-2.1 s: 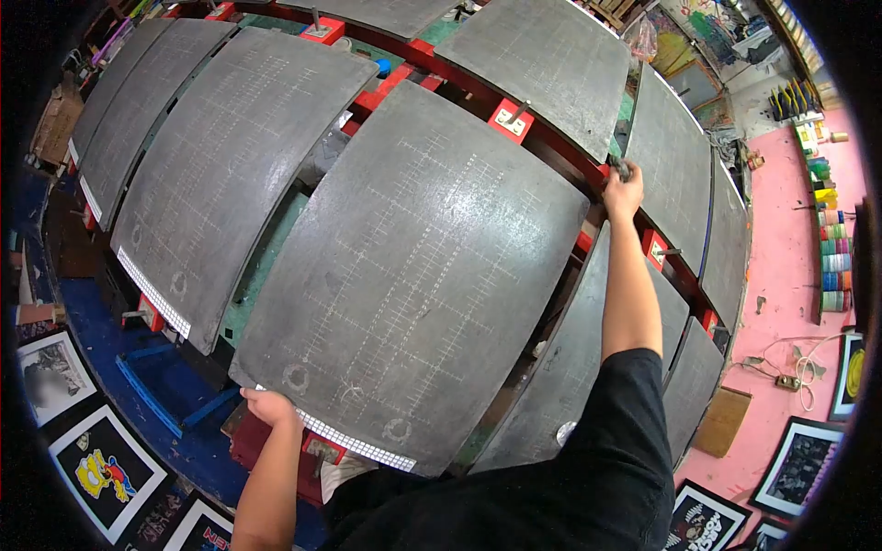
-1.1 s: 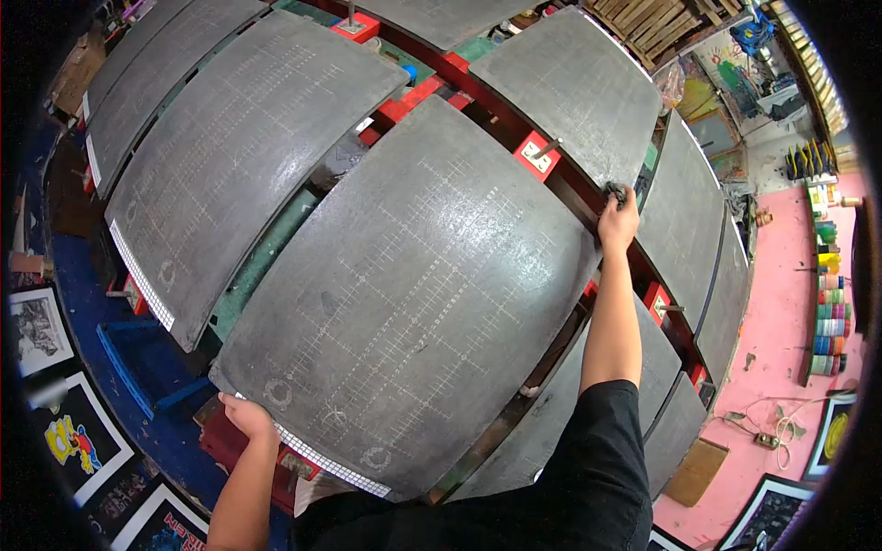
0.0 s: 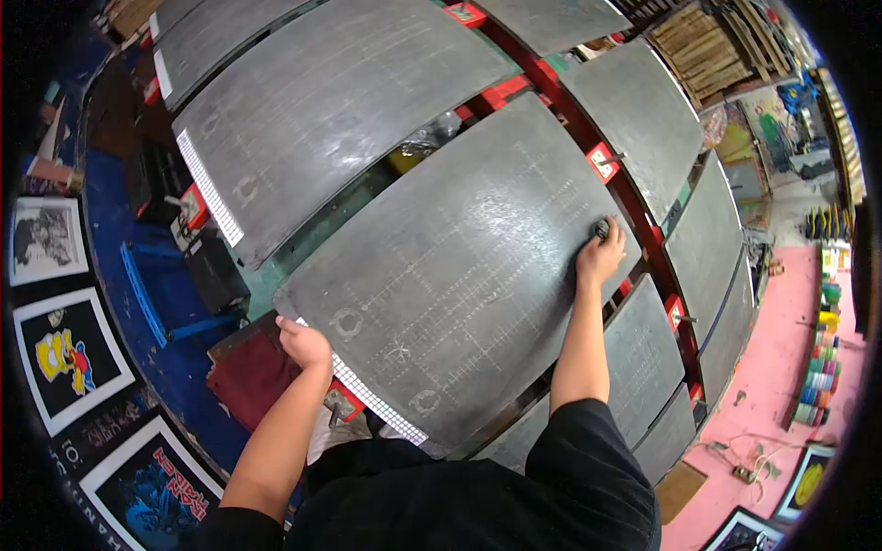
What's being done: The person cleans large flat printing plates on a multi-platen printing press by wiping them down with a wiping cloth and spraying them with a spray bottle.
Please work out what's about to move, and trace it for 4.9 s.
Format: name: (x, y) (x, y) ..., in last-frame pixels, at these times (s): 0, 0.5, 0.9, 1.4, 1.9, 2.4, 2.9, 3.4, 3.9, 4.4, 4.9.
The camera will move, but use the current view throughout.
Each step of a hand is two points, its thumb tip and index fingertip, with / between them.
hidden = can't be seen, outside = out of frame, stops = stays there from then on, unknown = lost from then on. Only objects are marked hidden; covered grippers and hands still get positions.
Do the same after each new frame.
gray wiping cloth: (602, 230) (326, 305) (265, 319) (311, 284) (476, 374) (474, 374) (425, 399) (560, 308) (517, 341) (585, 255) (566, 199)
left hand: (276, 316)/(294, 321) (281, 316)/(303, 296) (271, 423)/(270, 418) (272, 477)/(276, 473) (234, 431)/(236, 424) outside (273, 344)/(279, 331) unknown
right hand: (595, 236)/(601, 213) (347, 319)/(320, 289) (294, 341)/(266, 325) (326, 303)/(302, 282) (476, 392)/(477, 364) (463, 397)/(473, 365) (419, 415)/(422, 399) (554, 322)/(568, 301) (514, 357)/(521, 334) (586, 262)/(594, 243) (574, 212)/(575, 193)

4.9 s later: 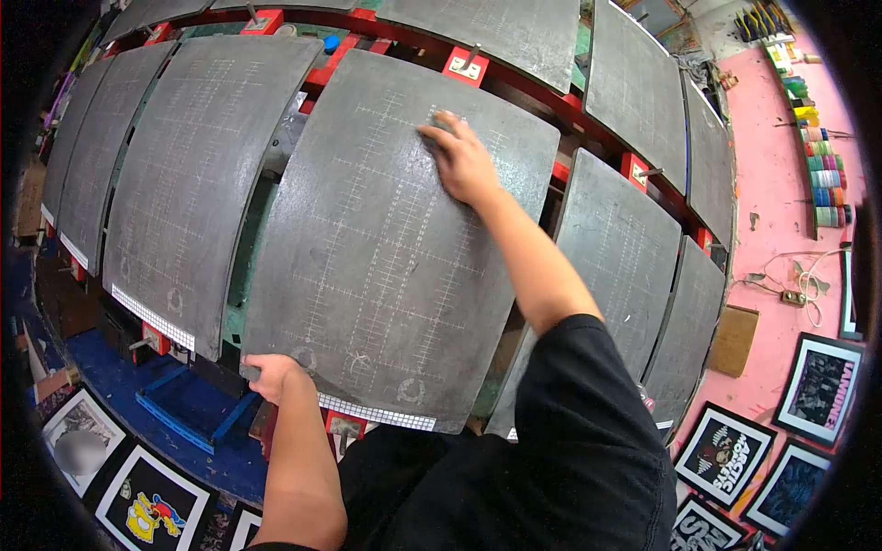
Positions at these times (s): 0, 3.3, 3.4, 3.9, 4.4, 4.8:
gray wiping cloth: (434, 134) (537, 133) (499, 197) (548, 135) (546, 118) (518, 121)
right hand: (450, 141)/(439, 122) (522, 143)/(524, 122) (501, 214)/(495, 185) (534, 146)/(536, 121) (537, 126)/(543, 102) (509, 139)/(502, 114)

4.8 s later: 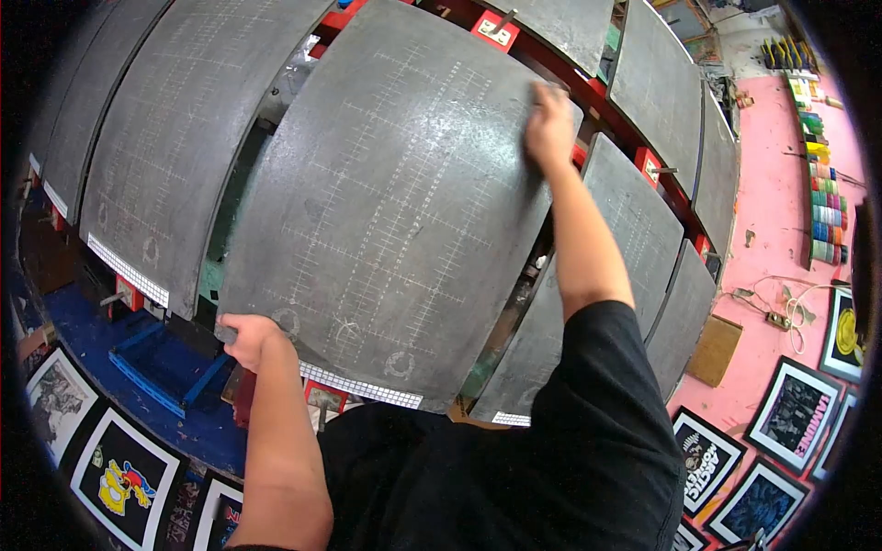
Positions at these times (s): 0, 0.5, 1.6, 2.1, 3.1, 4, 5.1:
gray wiping cloth: (546, 94) (545, 84) (396, 241) (351, 339) (462, 240) (446, 371) (549, 100)
right hand: (533, 110)/(530, 83) (536, 89)/(538, 71) (417, 258)/(385, 242) (370, 344)/(338, 332) (452, 270)/(443, 239) (449, 379)/(441, 351) (528, 106)/(533, 83)

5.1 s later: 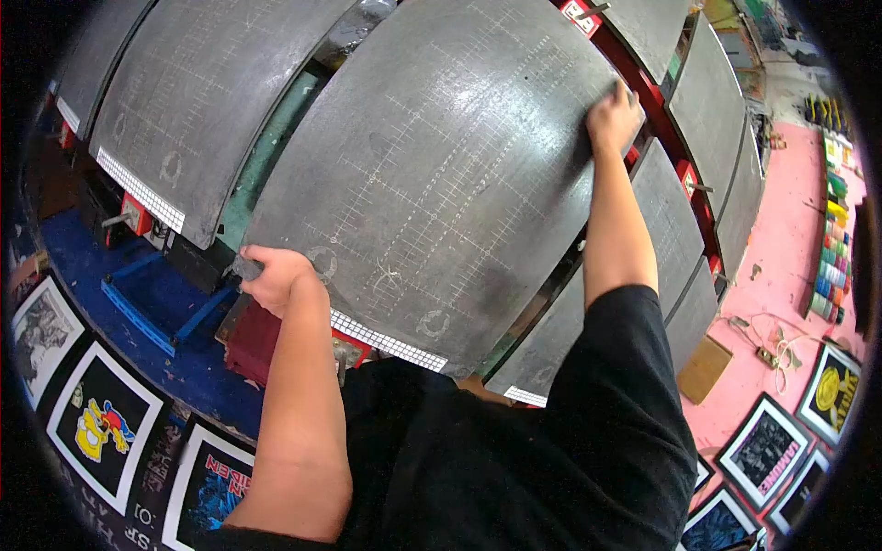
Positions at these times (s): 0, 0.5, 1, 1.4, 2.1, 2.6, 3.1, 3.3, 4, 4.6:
gray wiping cloth: (622, 95) (445, 233) (481, 179) (507, 207) (546, 252) (545, 266) (436, 402) (446, 416) (327, 466) (235, 447)
left hand: (242, 252)/(254, 287) (241, 252)/(252, 284) (239, 256)/(250, 283) (283, 387)/(277, 374) (381, 359)/(404, 341) (415, 363)/(446, 350) (407, 415)/(421, 388) (441, 429)/(422, 405) (318, 458)/(314, 451) (244, 451)/(223, 434)
right hand: (601, 95)/(609, 76) (469, 243)/(437, 225) (481, 204)/(464, 176) (516, 274)/(523, 246) (528, 271)/(534, 248) (523, 286)/(518, 269) (446, 393)/(430, 381) (441, 434)/(440, 408) (357, 487)/(351, 478) (254, 444)/(242, 435)

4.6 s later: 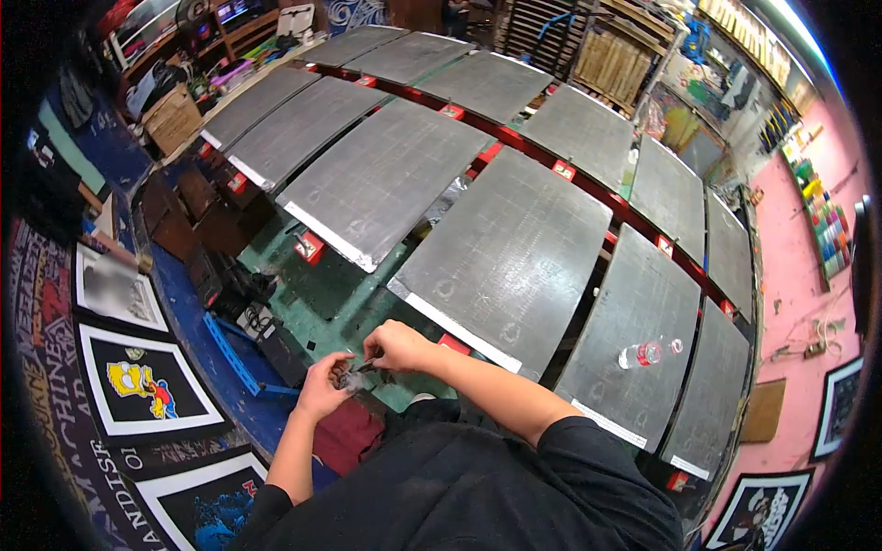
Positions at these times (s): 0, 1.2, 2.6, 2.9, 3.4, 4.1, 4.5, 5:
gray wiping cloth: (353, 373) (326, 352) (351, 356) (340, 369) (330, 341) (324, 340) (349, 344) (473, 323)
left hand: (356, 384)/(350, 358) (327, 344)/(316, 327) (346, 353)/(349, 342) (317, 362)/(317, 347) (285, 371)/(284, 368) (274, 367)/(273, 367) (320, 346)/(336, 340) (465, 317)/(462, 304)
right hand: (376, 366)/(370, 356) (474, 363)/(473, 337) (363, 366)/(350, 331) (373, 366)/(362, 355) (380, 326)/(376, 318) (375, 320)/(383, 314) (348, 369)/(342, 355) (494, 332)/(471, 316)

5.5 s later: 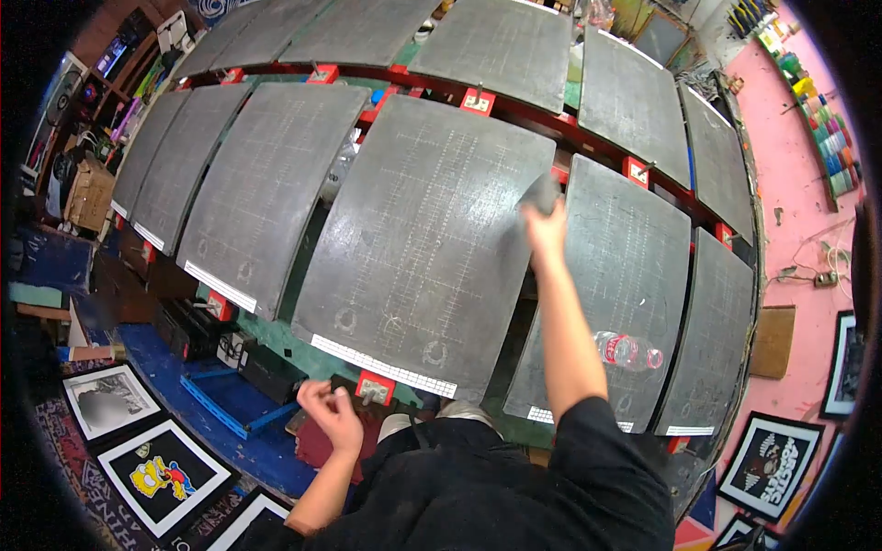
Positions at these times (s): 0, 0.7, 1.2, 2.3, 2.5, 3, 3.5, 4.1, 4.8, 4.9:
gray wiping cloth: (542, 194) (387, 270) (373, 377) (425, 216) (518, 162) (315, 367) (369, 222) (472, 136) (328, 185) (314, 288)
left hand: (341, 394)/(329, 385) (417, 366)/(443, 358) (422, 378)/(456, 369) (394, 389)/(425, 378) (379, 403)/(403, 394) (358, 392)/(384, 377) (353, 378)/(372, 370) (344, 380)/(364, 374) stops
right hand: (524, 207)/(539, 196) (406, 269)/(394, 248) (402, 366)/(383, 347) (424, 236)/(431, 218) (511, 166)/(529, 152) (334, 361)/(304, 352) (397, 234)/(375, 225) (474, 149)/(470, 132) (360, 196)/(343, 190) (338, 275)/(312, 276)

